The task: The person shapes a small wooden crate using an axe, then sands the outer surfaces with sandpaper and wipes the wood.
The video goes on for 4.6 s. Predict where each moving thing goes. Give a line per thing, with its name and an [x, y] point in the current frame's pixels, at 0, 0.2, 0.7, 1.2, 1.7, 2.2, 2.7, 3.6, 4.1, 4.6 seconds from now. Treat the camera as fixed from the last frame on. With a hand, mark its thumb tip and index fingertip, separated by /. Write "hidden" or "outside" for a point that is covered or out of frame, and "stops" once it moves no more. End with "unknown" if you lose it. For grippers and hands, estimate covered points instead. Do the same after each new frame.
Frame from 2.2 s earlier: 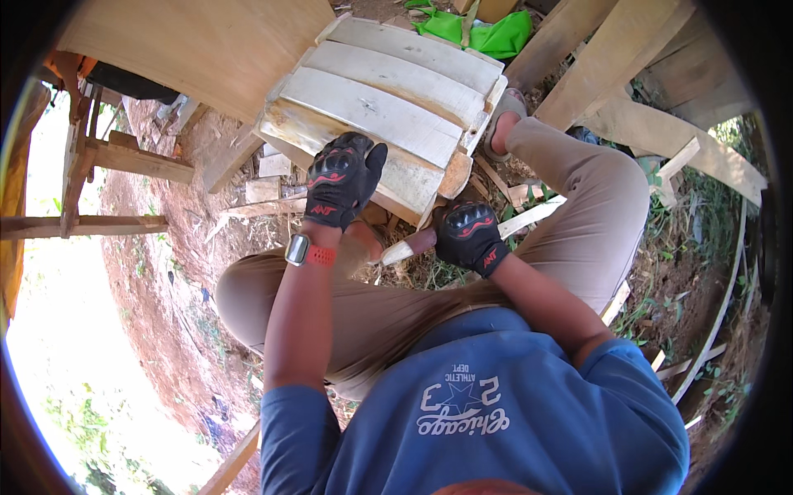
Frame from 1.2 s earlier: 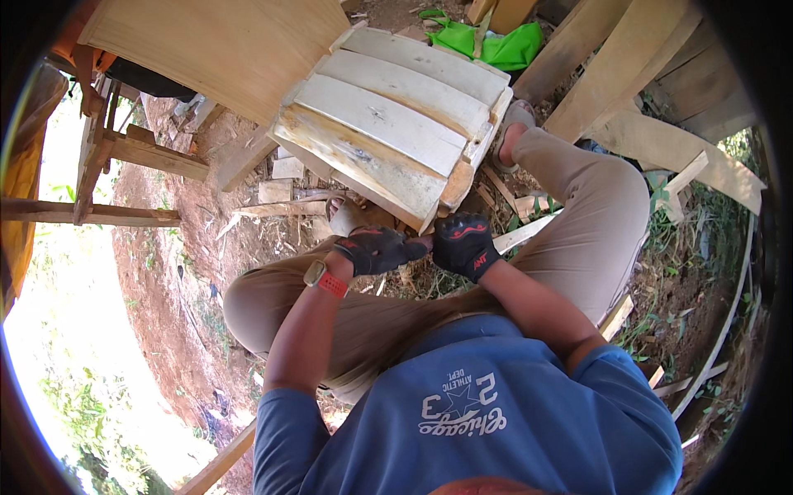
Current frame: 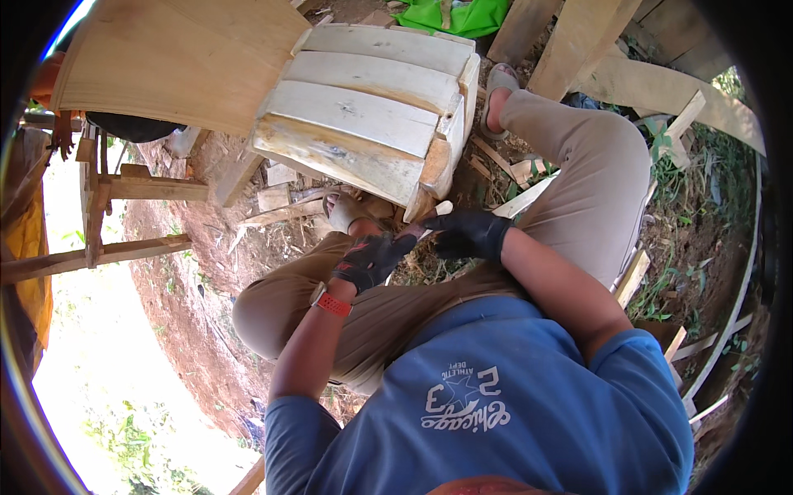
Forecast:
wooden stick wrapped in sandpaper: [418, 228] [419, 223] [420, 224] [421, 220] [423, 217] [419, 218] [418, 217] [422, 216] [416, 204] [445, 223]
left hand: [400, 254]/[409, 236] [408, 255]/[405, 244] [404, 245]/[396, 240] [405, 252]/[409, 232] [397, 244]/[414, 234] [409, 247]/[408, 231] [413, 246]/[406, 246] [415, 235]/[400, 240] [400, 242]/[411, 225] [431, 253]/[423, 235]
right hand: [429, 223]/[428, 228] [417, 232]/[411, 238] [413, 223]/[413, 223] [418, 224]/[420, 223] [415, 223]/[416, 223] [413, 222]/[416, 219] [415, 221]/[417, 220] [419, 210]/[417, 209] [415, 200]/[415, 192] [477, 192]/[474, 196]

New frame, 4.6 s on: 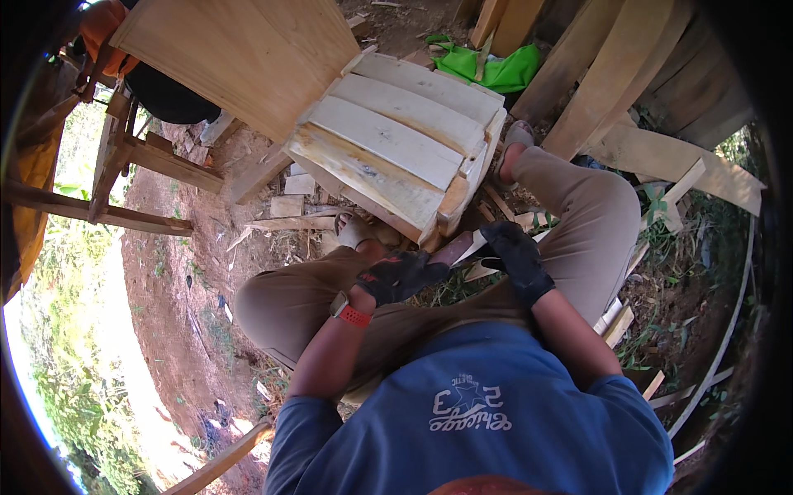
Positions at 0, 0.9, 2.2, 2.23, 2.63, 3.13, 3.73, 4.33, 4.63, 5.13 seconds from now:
wooden stick wrapped in sandpaper: [454, 251] [467, 251] [475, 203] [478, 193] [478, 185] [473, 191] [474, 203] [482, 199] [481, 203] [493, 190]
left hand: [437, 276]/[430, 260] [457, 269]/[433, 247] [488, 254]/[484, 239] [485, 257]/[478, 243] [450, 284]/[451, 277] [450, 275]/[448, 274] [446, 278]/[445, 275] stops
right hand: [487, 227]/[483, 232] [475, 238]/[486, 233] [461, 191]/[476, 186] [462, 184]/[478, 179] [459, 169]/[483, 164] [454, 174]/[478, 166] [457, 186]/[478, 171] [469, 179]/[488, 172] [472, 180]/[490, 175] [479, 170]/[498, 174]

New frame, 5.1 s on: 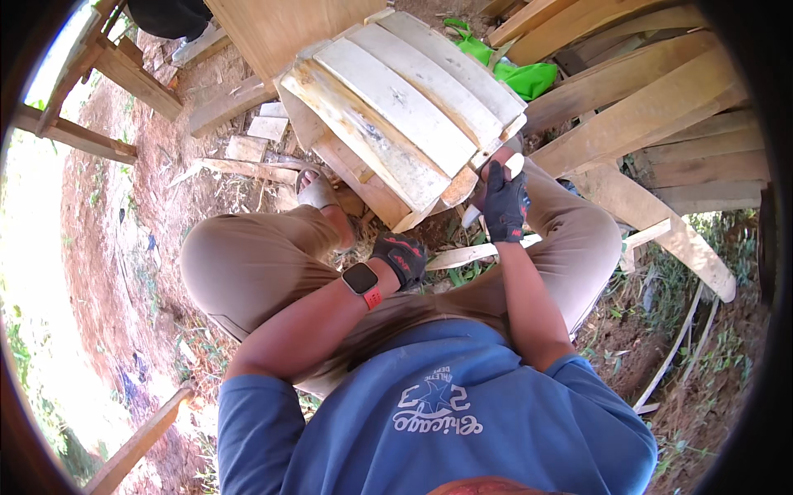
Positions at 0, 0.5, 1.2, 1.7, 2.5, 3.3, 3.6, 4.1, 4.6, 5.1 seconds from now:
wooden stick wrapped in sandpaper: [491, 192] [476, 198] [462, 212] [475, 195] [497, 184] [487, 177] [481, 179] [482, 183] [574, 152] [441, 120]
left hand: [415, 266]/[410, 260] [415, 267]/[412, 263] [411, 271]/[407, 267] [411, 270]/[407, 266] [406, 273]/[401, 263] [416, 274]/[404, 262] [415, 269]/[403, 260] [405, 273]/[402, 266] [444, 263]/[433, 256] [481, 146]/[452, 122]
right hand: [485, 168]/[498, 177] [472, 175]/[485, 177] [457, 188]/[478, 174] [459, 182]/[481, 177] [492, 161]/[510, 168] [475, 160]/[493, 151] [474, 161]/[489, 157] [478, 163]/[491, 157] [588, 120]/[582, 116] [438, 100]/[434, 106]

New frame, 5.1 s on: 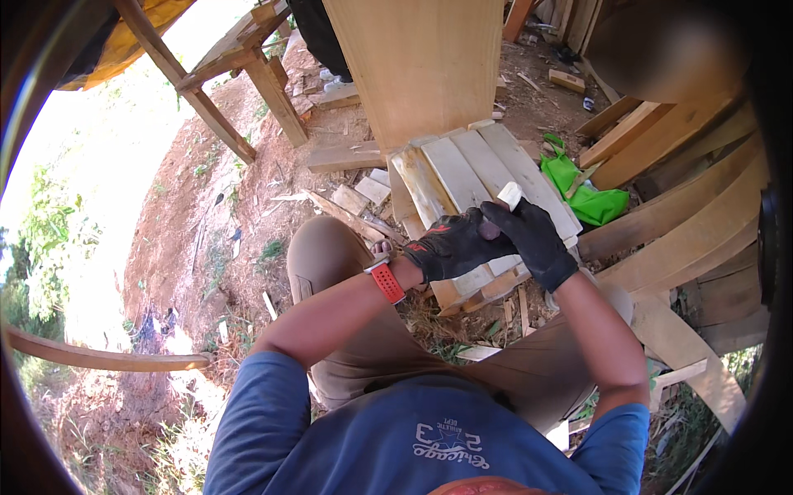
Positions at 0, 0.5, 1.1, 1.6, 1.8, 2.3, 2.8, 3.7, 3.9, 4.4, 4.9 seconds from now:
small slatted wooden crate: [477, 210] [477, 210] [477, 210] [477, 210] [481, 211] [488, 213] [504, 210] [521, 207] [518, 206] [516, 204] [496, 206]
wooden stick wrapped in sandpaper: [492, 224] [489, 213] [485, 217] [438, 189] [386, 135] [358, 140] [382, 142] [447, 136] [447, 132] [450, 132] [427, 200]
left hand: [514, 251]/[502, 228] [494, 236]/[479, 223] [479, 239]/[473, 220] [436, 192]/[432, 184] [386, 152]/[378, 148] [362, 157]/[354, 154] [384, 160]/[372, 154] [461, 153]/[449, 134] [459, 151]/[450, 127] [460, 154]/[451, 124] [448, 215]/[423, 190]
right hand: [490, 208]/[493, 213] [490, 196]/[493, 208] [501, 188]/[503, 213] [462, 252]/[477, 221] [444, 269]/[464, 234] [506, 231]/[512, 197] [575, 195]/[576, 175] [590, 211]/[626, 209] [556, 239]/[581, 245] [574, 245]/[577, 251] [586, 225]/[593, 223]

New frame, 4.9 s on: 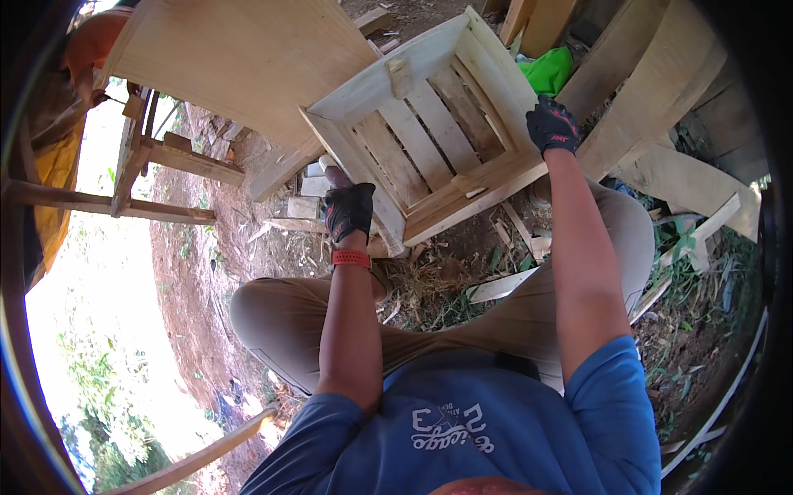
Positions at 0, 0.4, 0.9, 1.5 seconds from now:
small slatted wooden crate: [428, 139] [412, 121] [425, 142] [422, 163]
wooden stick wrapped in sandpaper: [342, 184] [320, 153] [322, 161] [319, 179]
left hand: [370, 185]/[335, 176] [343, 161]/[313, 149] [342, 176]/[316, 154] [343, 187]/[325, 170]
right hand: [530, 107]/[539, 101] [511, 104]/[516, 100] [520, 139]/[529, 134] [521, 138]/[532, 123]

